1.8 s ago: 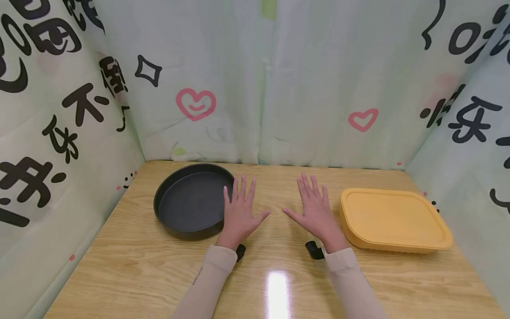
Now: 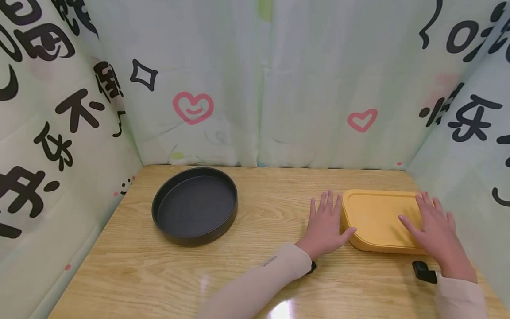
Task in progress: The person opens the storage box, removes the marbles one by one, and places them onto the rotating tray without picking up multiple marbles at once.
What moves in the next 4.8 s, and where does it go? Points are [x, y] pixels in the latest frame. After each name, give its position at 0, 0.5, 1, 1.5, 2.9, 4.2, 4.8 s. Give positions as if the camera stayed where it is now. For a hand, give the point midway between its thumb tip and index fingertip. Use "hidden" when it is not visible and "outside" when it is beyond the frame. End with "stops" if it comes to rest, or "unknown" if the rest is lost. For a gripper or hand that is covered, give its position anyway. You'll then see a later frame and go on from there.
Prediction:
orange plastic storage box: [392, 233] [392, 233] [392, 233] [393, 233] [373, 232] [334, 229] [320, 227]
orange plastic box lid: [394, 219] [394, 219] [394, 219] [393, 219] [374, 217] [334, 216] [320, 214]
left hand: [353, 209] [365, 212] [366, 214] [364, 210] unknown
right hand: [411, 203] [429, 210] [431, 212] [421, 202] [398, 201] [362, 200] [340, 194]

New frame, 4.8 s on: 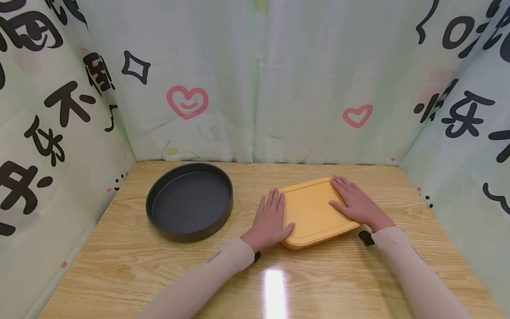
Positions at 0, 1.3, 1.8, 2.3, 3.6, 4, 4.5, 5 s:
orange plastic storage box: [316, 222] [294, 223] [294, 223] [289, 217] [284, 211] stops
orange plastic box lid: [316, 210] [295, 212] [294, 211] [290, 207] [284, 203] stops
left hand: [295, 206] [282, 198] [276, 203] [273, 209] [267, 221] stops
right hand: [335, 190] [319, 197] [316, 199] [309, 191] [288, 198] [275, 228] stops

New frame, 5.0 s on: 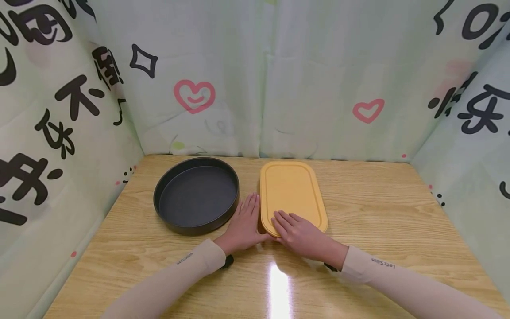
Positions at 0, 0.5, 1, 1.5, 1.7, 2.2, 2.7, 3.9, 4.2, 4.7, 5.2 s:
orange plastic box lid: [292, 198] [293, 196] [293, 194] [303, 174] [319, 166] [358, 171] [375, 185] [368, 197] stops
right hand: [280, 227] [282, 223] [285, 220] [316, 191] [342, 175] [404, 174] [428, 193] [420, 210] [414, 187] [355, 177] [327, 191]

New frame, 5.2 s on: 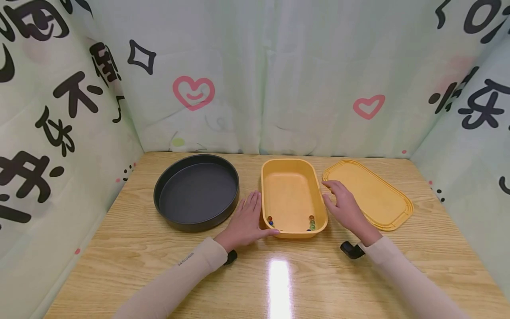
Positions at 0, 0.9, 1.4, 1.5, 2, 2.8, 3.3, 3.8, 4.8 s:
right hand: [327, 188] [320, 178] stops

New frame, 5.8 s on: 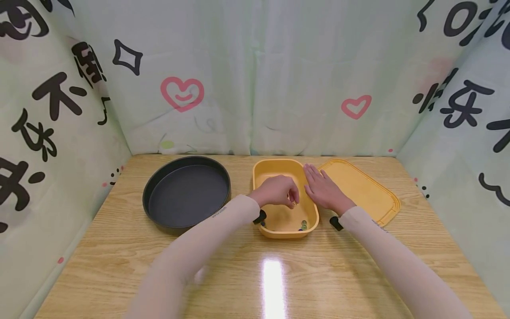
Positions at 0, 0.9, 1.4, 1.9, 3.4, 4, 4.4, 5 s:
dark amber glass marble: [294, 204] [235, 180] [214, 173] [204, 171] [196, 183] hidden hidden hidden
left hand: [300, 205] [244, 182] [222, 175] [212, 173] [206, 183] [205, 179] [216, 173] [259, 175]

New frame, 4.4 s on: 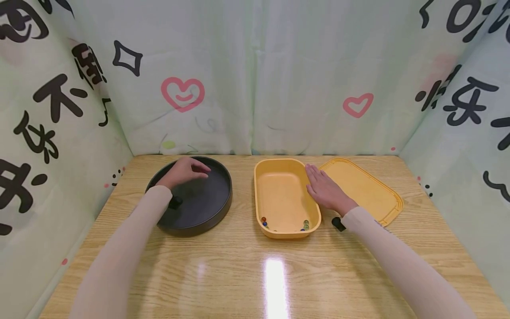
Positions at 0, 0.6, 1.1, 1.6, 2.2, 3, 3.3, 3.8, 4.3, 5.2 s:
pale green glass marble: [306, 222] [306, 222] [306, 222] [306, 222] [306, 222] [306, 223] [305, 223] [304, 224] [309, 217] [289, 203]
left hand: [217, 174] [260, 175] [300, 191] [315, 208] [316, 219] [312, 223] [312, 224] [312, 222] [316, 217] [296, 203]

